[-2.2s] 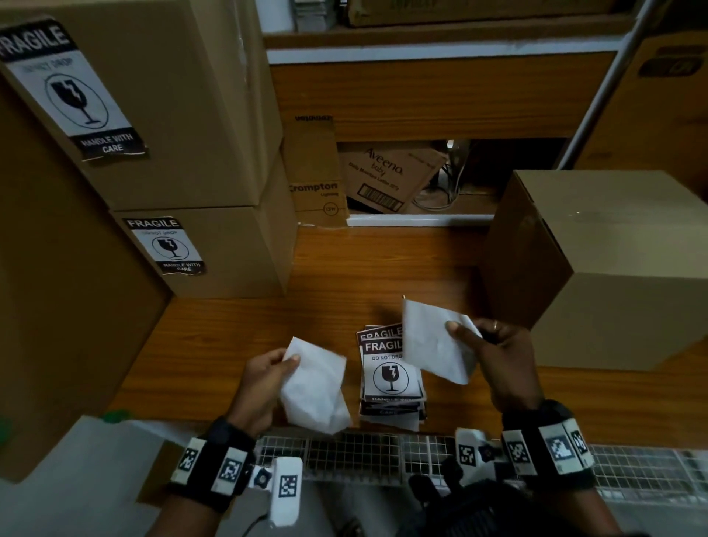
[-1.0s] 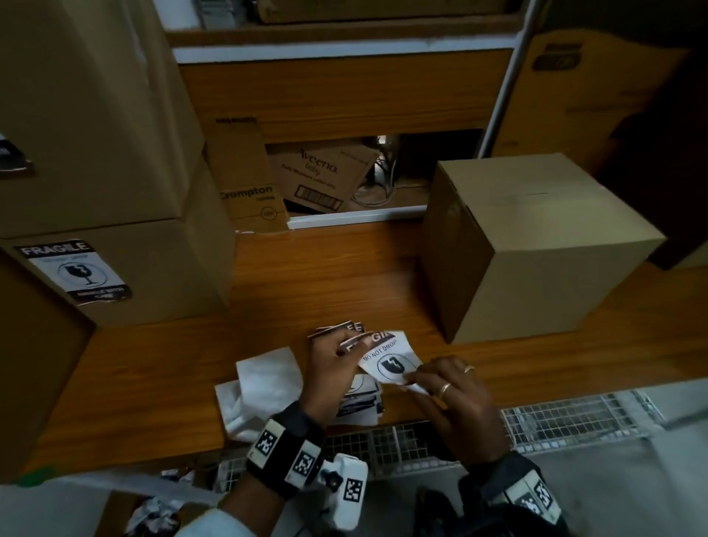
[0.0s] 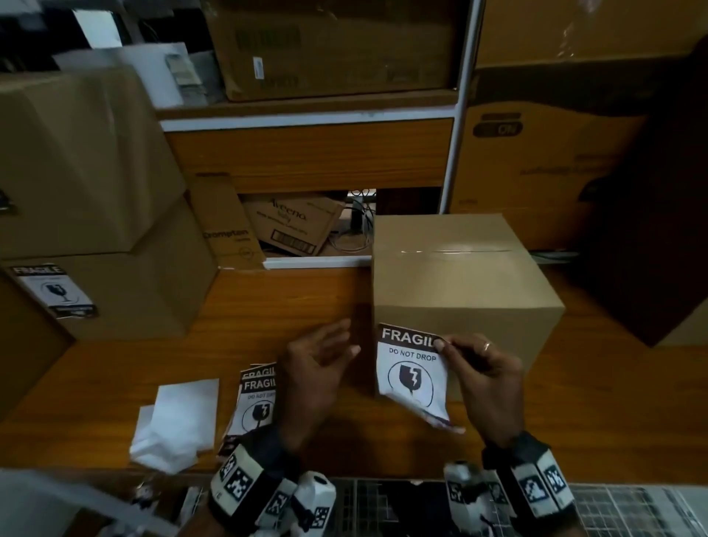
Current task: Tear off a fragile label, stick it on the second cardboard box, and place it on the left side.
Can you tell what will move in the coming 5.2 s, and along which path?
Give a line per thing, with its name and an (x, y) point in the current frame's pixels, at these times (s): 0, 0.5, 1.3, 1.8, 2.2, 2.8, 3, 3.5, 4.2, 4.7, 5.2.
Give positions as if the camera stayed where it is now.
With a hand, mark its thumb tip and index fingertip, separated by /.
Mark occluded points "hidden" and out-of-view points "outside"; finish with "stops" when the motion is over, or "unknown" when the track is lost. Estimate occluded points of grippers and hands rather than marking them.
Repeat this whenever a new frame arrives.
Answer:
fragile label: (412, 374) (422, 360) (424, 357) (428, 352) (430, 349) (432, 350) (430, 349) (425, 341) stops
left hand: (358, 351)/(347, 317) (406, 318)/(398, 293) (405, 313)/(398, 297) (408, 316)/(401, 296) (406, 316)/(400, 297) (429, 313)/(403, 297) (406, 321)/(399, 292) (413, 367)/(393, 295) (415, 370)/(390, 297) (419, 371)/(388, 297) (403, 373)/(389, 299)
right hand: (443, 351)/(442, 345) (451, 334)/(449, 326) (450, 330)/(453, 324) (445, 320)/(456, 328) (451, 320)/(480, 321) (464, 307)/(468, 286) (459, 309)/(468, 286) (443, 341)/(468, 287) (430, 356)/(469, 287) (428, 362)/(468, 290) (470, 343)/(483, 289)

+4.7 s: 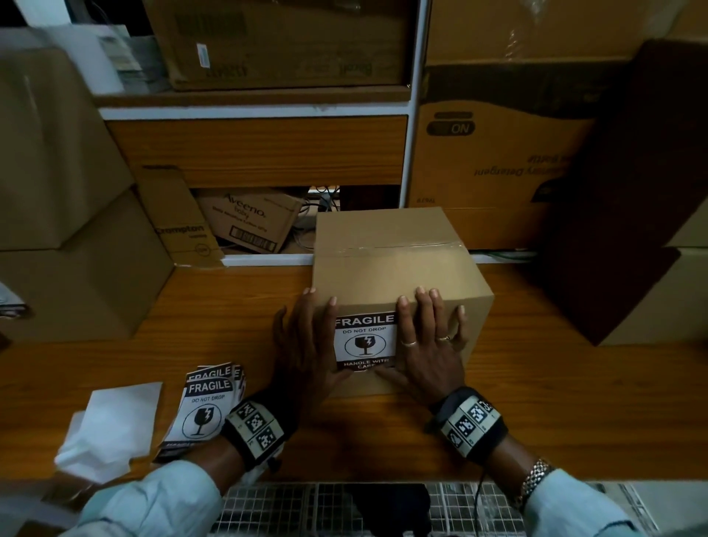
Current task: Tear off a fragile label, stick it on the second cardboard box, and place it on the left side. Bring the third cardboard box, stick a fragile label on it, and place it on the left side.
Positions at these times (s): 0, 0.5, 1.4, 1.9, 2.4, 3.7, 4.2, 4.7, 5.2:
fragile label: (365, 342) (365, 342) (262, 317) outside outside outside stops
plain cardboard box: (398, 295) (394, 300) (312, 258) outside outside outside stops
plain cardboard box: (642, 150) (642, 150) (642, 150) (642, 150) (642, 150) (642, 150) (642, 150) (642, 150) outside
left hand: (362, 373)/(328, 298) (345, 375)/(329, 300) (235, 320)/(202, 261) outside outside (150, 508)/(156, 456) (420, 454)/(426, 416) (579, 302)/(576, 268) outside
right hand: (371, 364)/(408, 292) (411, 345)/(421, 290) (363, 318)/(375, 252) (38, 378)/outside outside (213, 476)/(217, 462) (501, 469)/(512, 442) (671, 323)/outside outside

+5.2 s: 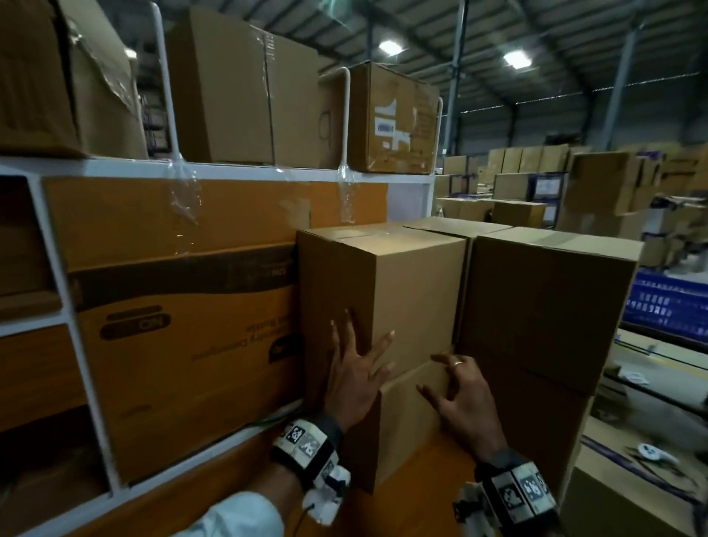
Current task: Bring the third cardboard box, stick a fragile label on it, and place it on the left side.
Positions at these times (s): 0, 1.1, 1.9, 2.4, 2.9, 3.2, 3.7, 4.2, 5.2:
plain cardboard box: (382, 304) (394, 320) outside outside outside outside stops
left hand: (392, 363)/(392, 328) (363, 419)/(352, 346) unknown
right hand: (418, 389)/(430, 355) (418, 390)/(438, 328) outside outside outside outside outside unknown

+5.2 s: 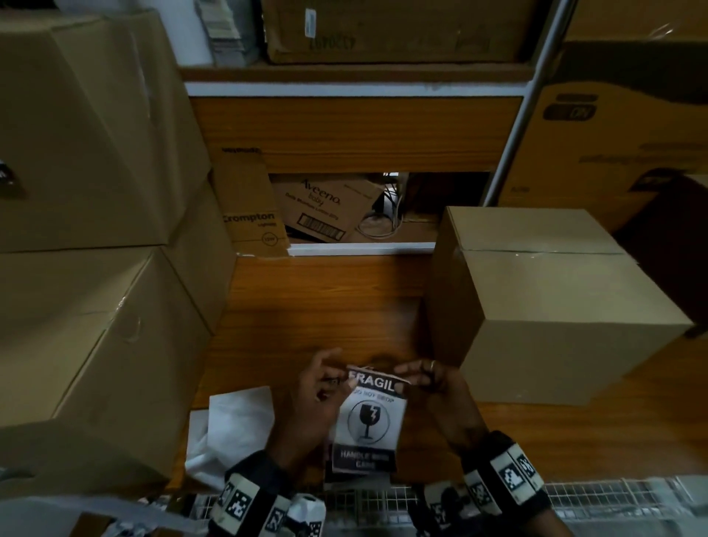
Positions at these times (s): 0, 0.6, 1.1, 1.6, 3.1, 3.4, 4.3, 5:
fragile label: (370, 421) (409, 440) (425, 441) (416, 436) (436, 431) (435, 451) (424, 448) (428, 444)
left hand: (352, 380)/(346, 353) (393, 384)/(393, 370) (425, 403)/(407, 368) (411, 394)/(404, 367) (424, 384)/(415, 389) (429, 391)/(415, 404) (419, 391)/(411, 405) (429, 388)/(421, 395)
right hand: (398, 391)/(399, 377) (456, 396)/(444, 387) (470, 396)/(462, 388) (464, 388)/(458, 379) (467, 379)/(457, 377) (465, 375)/(457, 385) (452, 387)/(448, 381) (449, 386)/(444, 378)

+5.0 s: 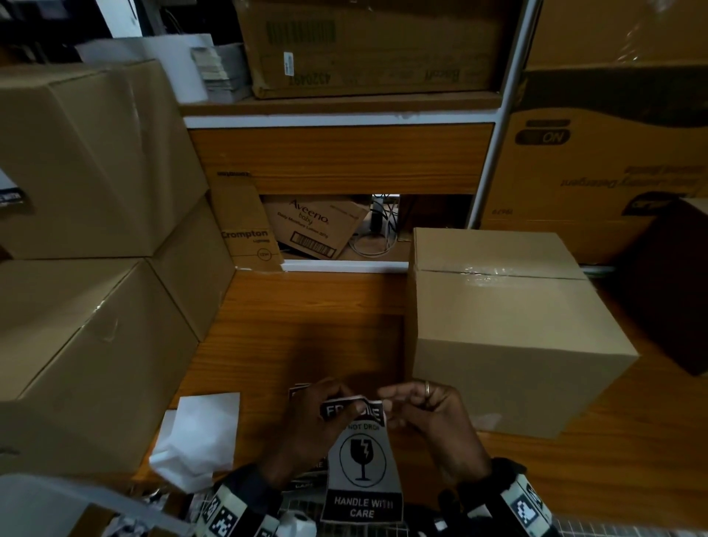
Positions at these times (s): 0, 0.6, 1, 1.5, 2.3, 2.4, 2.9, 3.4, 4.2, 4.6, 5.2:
fragile label: (362, 460) (363, 453) (367, 456) (365, 453) (354, 461) (357, 469) (339, 476) (345, 472) (341, 482) (342, 450) (351, 400)
left hand: (364, 403)/(358, 409) (373, 409)/(372, 397) (369, 411)/(367, 409) (347, 424)/(347, 416) (344, 428)/(341, 426) (345, 430)/(342, 427) (337, 439)/(339, 427) (334, 448)/(336, 441) (342, 450)/(345, 443) (350, 422)/(340, 402) (346, 411)/(350, 408)
right hand: (386, 403)/(381, 394) (381, 402)/(398, 396) (382, 407)/(411, 401) (376, 412)/(401, 407) (364, 407)/(351, 417) (356, 419)/(345, 430) (353, 413)/(348, 435) (362, 422)/(357, 422) (355, 432)/(351, 423) (368, 425)/(366, 422) (369, 409)/(365, 417)

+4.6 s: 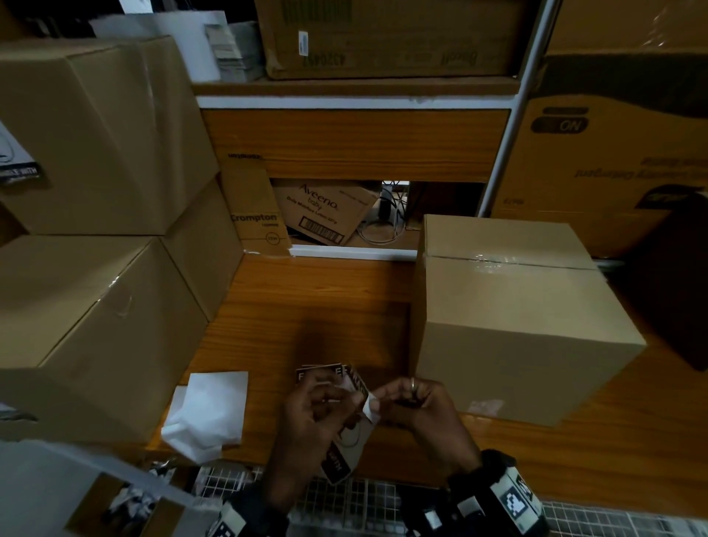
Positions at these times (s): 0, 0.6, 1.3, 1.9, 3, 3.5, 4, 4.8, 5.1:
fragile label: (348, 426) (358, 380) (361, 398) (365, 398) (348, 397) (352, 381) (356, 380) (351, 398) (347, 412)
left hand: (358, 400)/(348, 381) (353, 390)/(357, 387) (353, 387)/(356, 379) (348, 365)/(367, 371) (347, 370)/(356, 368) (339, 364)/(355, 362) (363, 378)/(365, 373) (345, 400)/(345, 402) (348, 405)/(348, 408)
right hand: (374, 405)/(372, 401) (376, 389)/(372, 397) (379, 378)/(374, 394) (378, 379)/(372, 385) (376, 371)/(376, 389) (368, 382)/(387, 405) (376, 379)/(386, 399) (382, 388)/(392, 394) (379, 393)/(371, 369)

